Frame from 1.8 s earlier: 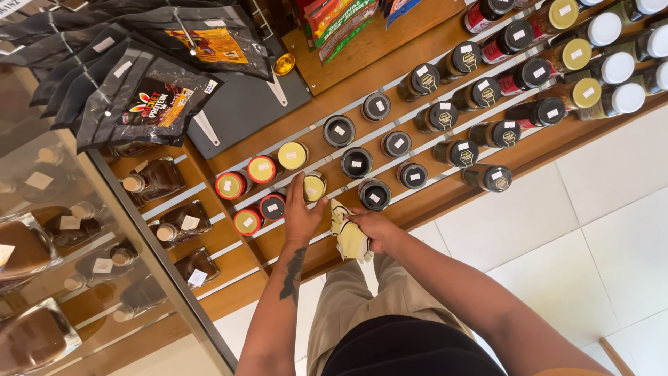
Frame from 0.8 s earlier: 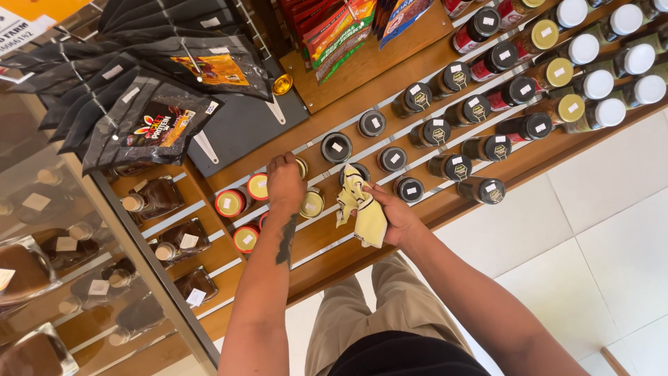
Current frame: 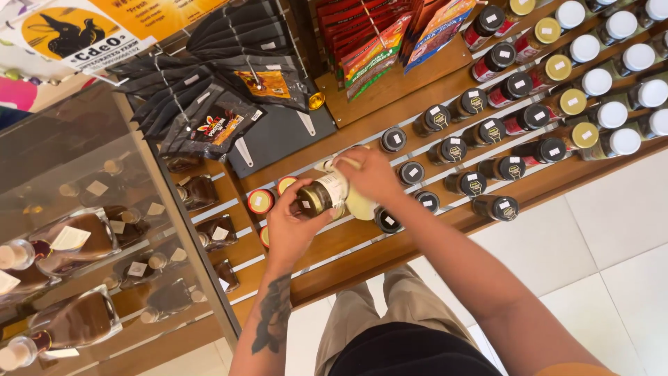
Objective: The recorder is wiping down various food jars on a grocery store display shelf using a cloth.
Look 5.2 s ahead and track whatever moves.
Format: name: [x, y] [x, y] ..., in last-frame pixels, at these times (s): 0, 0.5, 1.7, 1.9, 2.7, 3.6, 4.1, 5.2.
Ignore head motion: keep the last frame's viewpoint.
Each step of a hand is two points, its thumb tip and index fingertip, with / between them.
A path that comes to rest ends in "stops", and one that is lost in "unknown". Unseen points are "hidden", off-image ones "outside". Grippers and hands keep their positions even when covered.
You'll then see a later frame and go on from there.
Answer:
yellow cloth with dark stripes: [356, 196] [359, 184] [373, 203] stops
jar with gold lid: [323, 194] [322, 176] [325, 163] [324, 164] [326, 166] [321, 167] stops
left hand: [334, 212]/[314, 182] [318, 199]/[299, 173] [327, 176]/[317, 149] [325, 178]/[317, 150] [325, 180]/[319, 154] [341, 208]/[326, 190] [344, 206]/[326, 188] [296, 190]/[281, 166]
right hand: [339, 165]/[337, 160] [362, 151]/[347, 152] [380, 176]/[367, 184] [381, 180]/[366, 188] [381, 182]/[367, 190] [386, 179]/[371, 185] [384, 181]/[369, 189] [379, 180]/[367, 183]

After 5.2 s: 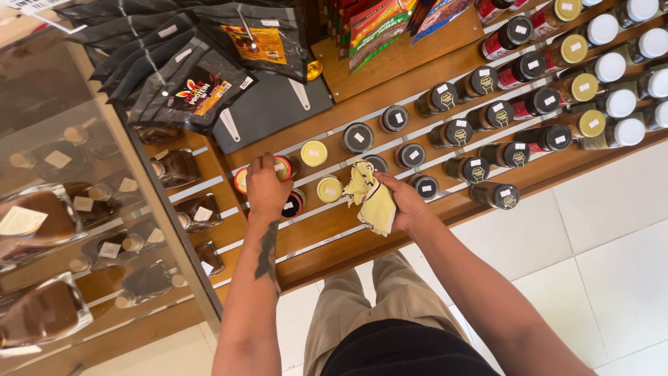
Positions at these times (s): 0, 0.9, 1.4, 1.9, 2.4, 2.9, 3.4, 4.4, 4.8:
yellow cloth with dark stripes: [372, 200] [345, 200] [345, 214] [352, 236] [296, 184] [294, 187] [290, 187] [338, 225] [356, 217]
jar with red-rimmed gold lid: [280, 168] [306, 200] [298, 210] [301, 232] [320, 250] [323, 254] [328, 254] [271, 188] [266, 157]
left hand: [286, 180]/[270, 155] [299, 230]/[273, 193] [301, 237]/[273, 197] [320, 257]/[288, 208] [328, 283]/[292, 231] [328, 280]/[296, 238] [333, 279]/[303, 242] [284, 195]/[252, 172] [277, 155]/[248, 137]
right hand: [377, 173]/[363, 176] [335, 151]/[319, 163] [331, 159]/[306, 174] [322, 180]/[297, 191] [320, 175]/[301, 188] [317, 177]/[299, 190] [313, 176]/[294, 190] [327, 182]/[305, 199] [351, 180]/[329, 195]

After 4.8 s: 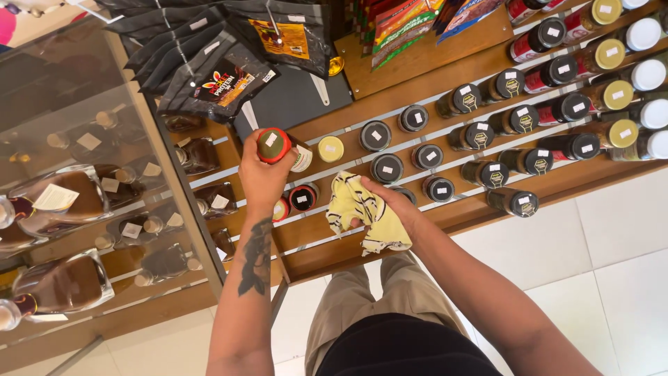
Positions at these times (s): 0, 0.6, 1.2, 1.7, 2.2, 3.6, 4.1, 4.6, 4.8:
yellow cloth with dark stripes: [367, 213] [386, 208] [384, 205] [387, 203] [386, 192] [345, 234] [357, 240] stops
jar with red-rimmed gold lid: [283, 150] [297, 156] [300, 160] stops
left hand: [294, 149]/[267, 131] [303, 169]/[289, 144] [302, 176]/[292, 149] [287, 190]/[280, 166] [311, 208]/[297, 182] [299, 212]/[270, 187] [309, 206]/[289, 178] [320, 210]/[303, 183] [321, 211]/[303, 185]
right hand: [364, 177]/[342, 191] [389, 174]/[367, 184] [384, 169]/[362, 177] [389, 172]/[370, 178] [399, 170]/[376, 167] [345, 196]/[335, 199] [350, 215]/[342, 219] [354, 220]/[350, 221] [354, 220]/[349, 223]

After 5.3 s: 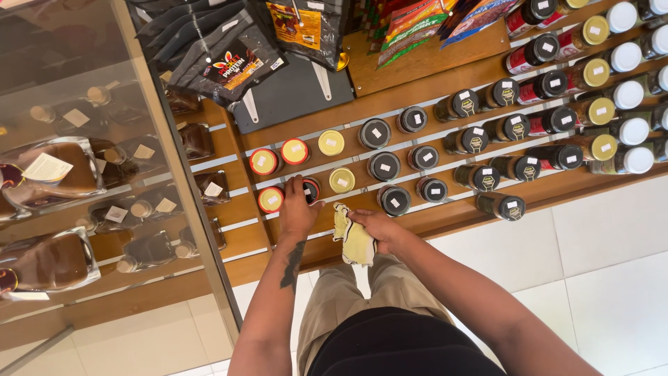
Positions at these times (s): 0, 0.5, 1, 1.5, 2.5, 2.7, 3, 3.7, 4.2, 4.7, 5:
yellow cloth with dark stripes: [355, 236] [346, 230] [339, 224] [305, 221] [329, 225] [340, 210] [347, 201] [349, 202] [343, 206] [345, 203] [346, 198]
jar with red-rimmed gold lid: [271, 200] [273, 200] [272, 205] [265, 228] [247, 208] [244, 210] [261, 203] [270, 201] stops
left hand: [322, 203]/[299, 175] [280, 216]/[259, 187] [284, 208]/[263, 192] [287, 228]/[255, 206] [271, 213]/[237, 191] [265, 216]/[235, 189] [277, 209]/[253, 183] [286, 208]/[265, 188] [293, 208]/[269, 185] [280, 169]/[245, 147] [278, 166]/[254, 145]
right hand: [350, 213]/[344, 217] [347, 205]/[338, 206] [344, 197]/[329, 200] [308, 198]/[298, 198] [322, 192]/[308, 200] [340, 179]/[324, 186] [350, 171]/[333, 180] [351, 172]/[334, 182] [344, 178]/[328, 187] [347, 174]/[329, 184] [352, 168]/[333, 177]

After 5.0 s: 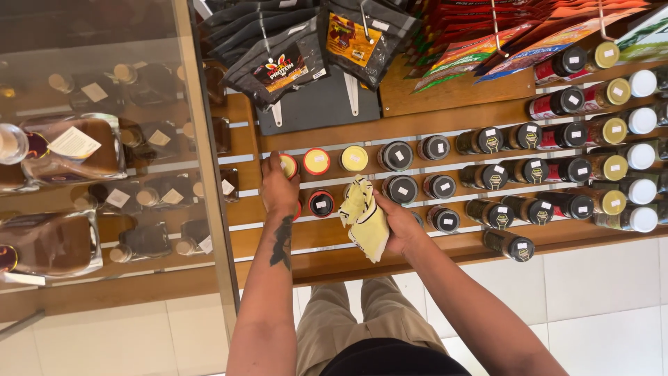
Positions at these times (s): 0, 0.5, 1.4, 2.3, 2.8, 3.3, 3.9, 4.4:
yellow cloth with dark stripes: [364, 218] [342, 203] [367, 201] [374, 210] [373, 217] [375, 221] [375, 231] [382, 236]
jar with red-rimmed gold lid: [297, 209] [297, 209] [297, 209] [297, 209] [297, 209] [297, 209] [288, 208] [283, 212]
jar with red-rimmed gold lid: [286, 166] [282, 185] [281, 175] [281, 164] [285, 170] [278, 171] stops
left hand: [297, 174]/[275, 150] [293, 194]/[260, 167] [292, 186]/[259, 152] [285, 175]/[269, 147] [282, 184]/[275, 152] [277, 191]/[252, 160] [284, 210]/[266, 193] [322, 218]/[310, 194]
right hand: [375, 189]/[354, 195] [351, 177]/[342, 175] [381, 171]/[359, 170] [387, 183]/[369, 184] [384, 189]/[368, 189] [384, 193]/[369, 194] [382, 204]/[367, 204] [388, 211]/[376, 211]

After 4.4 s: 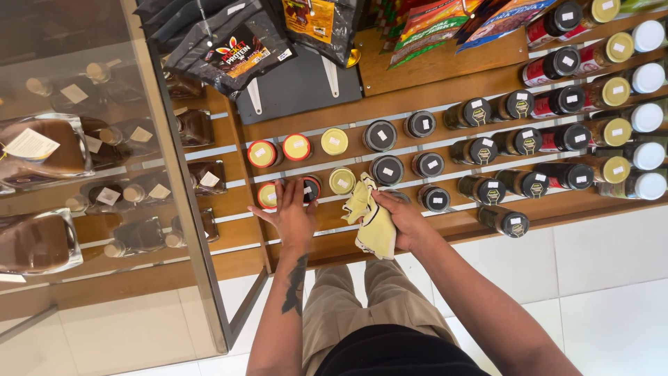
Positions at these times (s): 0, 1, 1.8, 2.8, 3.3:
yellow cloth with dark stripes: [372, 217] [332, 225] [341, 219] [386, 226] [329, 216]
left hand: [312, 204]/[299, 180] [331, 251]/[316, 226] [342, 245]/[340, 218] [384, 252]/[386, 234] [319, 241]/[320, 223]
right hand: [375, 191]/[364, 192] [362, 248]/[353, 228] [363, 250]/[344, 223] [397, 249]/[390, 236] [350, 238]/[337, 216]

